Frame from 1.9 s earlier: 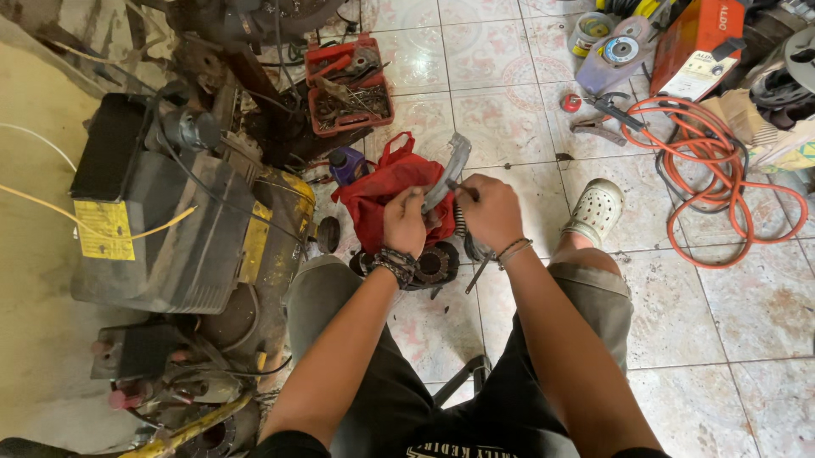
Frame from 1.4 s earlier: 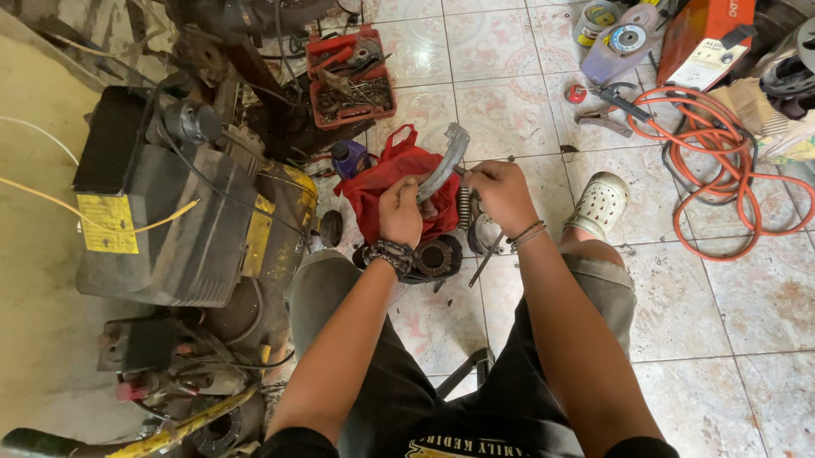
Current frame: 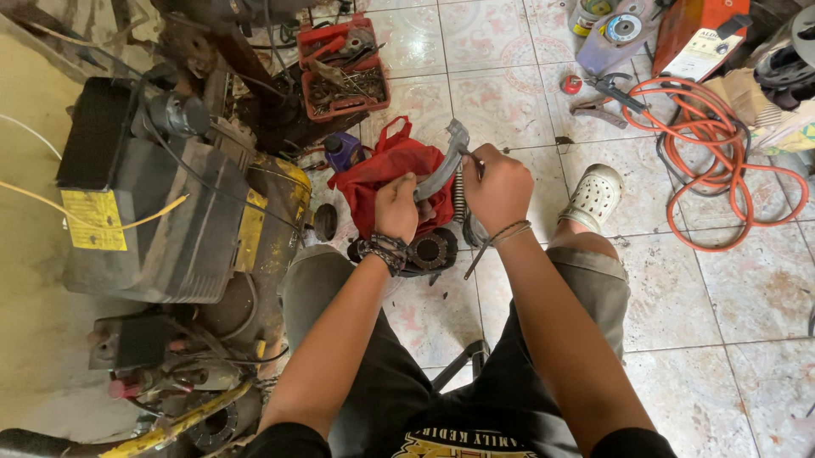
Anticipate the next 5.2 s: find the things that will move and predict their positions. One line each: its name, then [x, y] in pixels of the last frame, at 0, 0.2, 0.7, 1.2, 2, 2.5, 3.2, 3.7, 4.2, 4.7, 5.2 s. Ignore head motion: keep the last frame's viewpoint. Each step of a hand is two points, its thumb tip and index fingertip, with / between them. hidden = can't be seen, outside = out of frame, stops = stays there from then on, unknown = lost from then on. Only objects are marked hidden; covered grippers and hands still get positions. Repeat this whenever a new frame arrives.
thin flat metal scraper blade: [472, 156] [474, 158] [473, 171] [477, 173] [477, 168] [468, 171] [461, 180] [465, 165] [439, 192] [445, 173] [439, 192]
left hand: [411, 176]/[431, 194] [414, 178]/[433, 200] [409, 179]/[417, 207] [416, 177]/[419, 205] [414, 181]/[416, 210] [413, 181]/[432, 195] [422, 180]/[430, 184] [411, 180]/[426, 179] [411, 178]/[423, 168] stops
right hand: [471, 160]/[474, 165] [470, 166]/[478, 169] [471, 174]/[476, 176] [475, 175]/[476, 182] [478, 172]/[477, 176] [470, 175]/[467, 177] [464, 183]/[465, 187] [462, 174]/[468, 175] [437, 198]/[442, 205] [449, 181]/[447, 193] [437, 199]/[438, 211]

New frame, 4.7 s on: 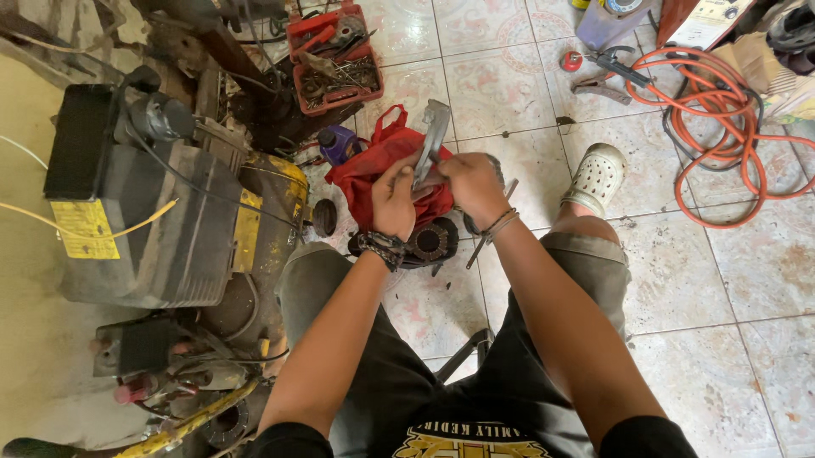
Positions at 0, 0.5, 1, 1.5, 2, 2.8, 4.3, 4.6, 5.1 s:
curved gray metal clutch shoe: [429, 149] [427, 149] [434, 149] [430, 148] [436, 150] [429, 183] [412, 152] stops
thin flat metal scraper blade: [438, 162] [433, 181] [439, 177] [437, 178] [460, 152] [446, 168] [459, 159] [449, 159] [459, 152]
left hand: [410, 167]/[420, 153] [405, 168]/[417, 154] [407, 169]/[421, 155] [408, 166]/[420, 153] [418, 171]/[426, 155] [420, 176]/[423, 180] [407, 155]/[405, 189] [395, 154]/[390, 191] [401, 155]/[403, 187]
right hand: [443, 169]/[441, 181] [431, 189]/[433, 200] [435, 181]/[439, 190] [432, 181]/[431, 196] [435, 154]/[440, 149] [437, 193]/[445, 175] [453, 163]/[459, 153] [443, 163]/[451, 166] [461, 149]/[457, 160]

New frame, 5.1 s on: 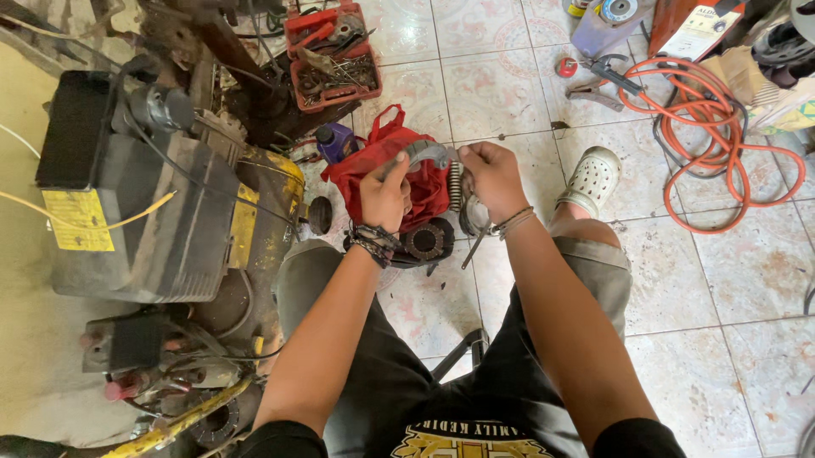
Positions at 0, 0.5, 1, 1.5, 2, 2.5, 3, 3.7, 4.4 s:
curved gray metal clutch shoe: [414, 150] [410, 152] [412, 153] [415, 154] [413, 153] [414, 160] [410, 158] [405, 152] [398, 147]
thin flat metal scraper blade: [461, 153] [456, 160] [452, 160] [451, 158] [463, 163] [448, 168] [449, 167] [458, 159] [449, 163]
left hand: [404, 155]/[405, 186] [379, 169]/[391, 192] [399, 155]/[399, 190] [404, 154]/[399, 190] [396, 155]/[396, 181] [397, 165]/[398, 194] [386, 164]/[399, 182] [371, 171]/[398, 171] [340, 174]/[395, 160]
right hand: [463, 150]/[458, 161] [449, 167]/[453, 156] [450, 163]/[445, 166] [454, 163]/[453, 162] [462, 167]/[460, 163] [454, 171]/[449, 170] [435, 168]/[437, 162] [452, 162]/[449, 157] [447, 169]/[445, 164]

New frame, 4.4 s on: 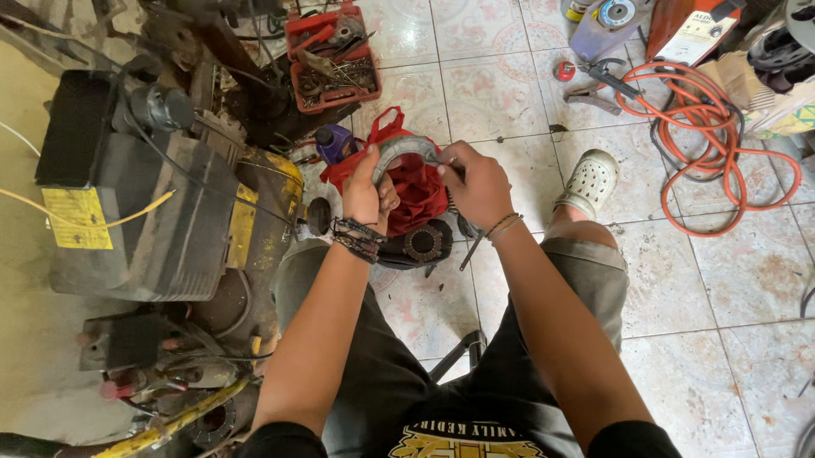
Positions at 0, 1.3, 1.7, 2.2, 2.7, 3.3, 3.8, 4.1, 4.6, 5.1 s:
curved gray metal clutch shoe: [396, 148] [420, 162] [412, 163] [403, 156] [407, 161] [416, 165] stops
thin flat metal scraper blade: [447, 163] [468, 147] [453, 165] [467, 149] [452, 166] [460, 161] [466, 147] [462, 151] [464, 150] [447, 161]
left hand: [338, 173]/[393, 160] [407, 160]/[416, 187] [397, 163]/[405, 188] [389, 156]/[402, 183] [387, 161]/[395, 185] [407, 162]/[411, 190] stops
right hand: [445, 169]/[443, 164] [469, 148]/[468, 148] [440, 167]/[442, 163] [474, 151]/[471, 151] [441, 164]/[444, 160] [449, 161]/[450, 158] [470, 151]/[471, 147] [464, 156]/[464, 154] [461, 154]/[461, 152] [440, 159]/[440, 161]

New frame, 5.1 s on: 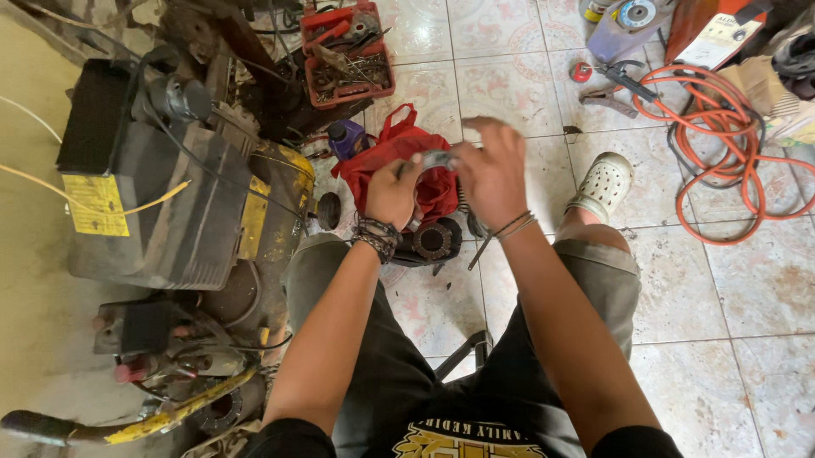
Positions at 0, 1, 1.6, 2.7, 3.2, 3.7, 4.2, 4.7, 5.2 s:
curved gray metal clutch shoe: [427, 159] [431, 165] [418, 160] [420, 158] [414, 151] [416, 149] [416, 146] [420, 146] [425, 151]
thin flat metal scraper blade: [460, 158] [459, 164] [468, 158] [460, 157] [465, 148] [465, 145] [452, 149] [470, 144] [462, 147]
left hand: [418, 158]/[421, 187] [423, 161]/[427, 188] [407, 156]/[413, 185] [407, 158]/[414, 181] [401, 151]/[411, 176] [403, 150]/[417, 175] [404, 145]/[418, 172] [403, 146]/[419, 172] [409, 149]/[417, 175]
right hand: [453, 156]/[454, 157] [457, 162]/[455, 167] [468, 155]/[465, 161] [461, 158]/[461, 155] [468, 149]/[464, 152] [470, 152]/[474, 149] [447, 149]/[445, 151] [469, 150]/[471, 148] [455, 152]/[456, 154]

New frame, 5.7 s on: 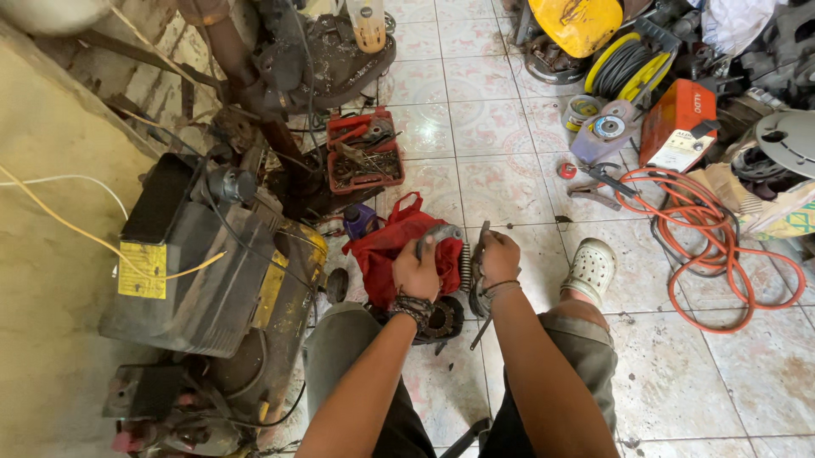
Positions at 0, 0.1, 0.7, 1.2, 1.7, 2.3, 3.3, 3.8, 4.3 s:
thin flat metal scraper blade: [484, 233] [470, 231] [479, 230] [479, 238] [465, 233] [463, 232] [463, 220] [469, 218] [474, 215]
left hand: [424, 236]/[429, 260] [430, 238]/[433, 260] [432, 239]/[431, 254] [436, 240]/[440, 259] [429, 236]/[435, 258] [434, 236]/[438, 258] [435, 234]/[445, 248] [438, 223]/[448, 240] [433, 232]/[446, 245]
right hand: [481, 231]/[482, 234] [469, 232]/[465, 233] [486, 234]/[486, 236] [484, 236]/[485, 237] [465, 235]/[468, 235] [467, 232]/[464, 234] [466, 221]/[461, 227] [477, 219]/[474, 224] [480, 215]/[476, 218]

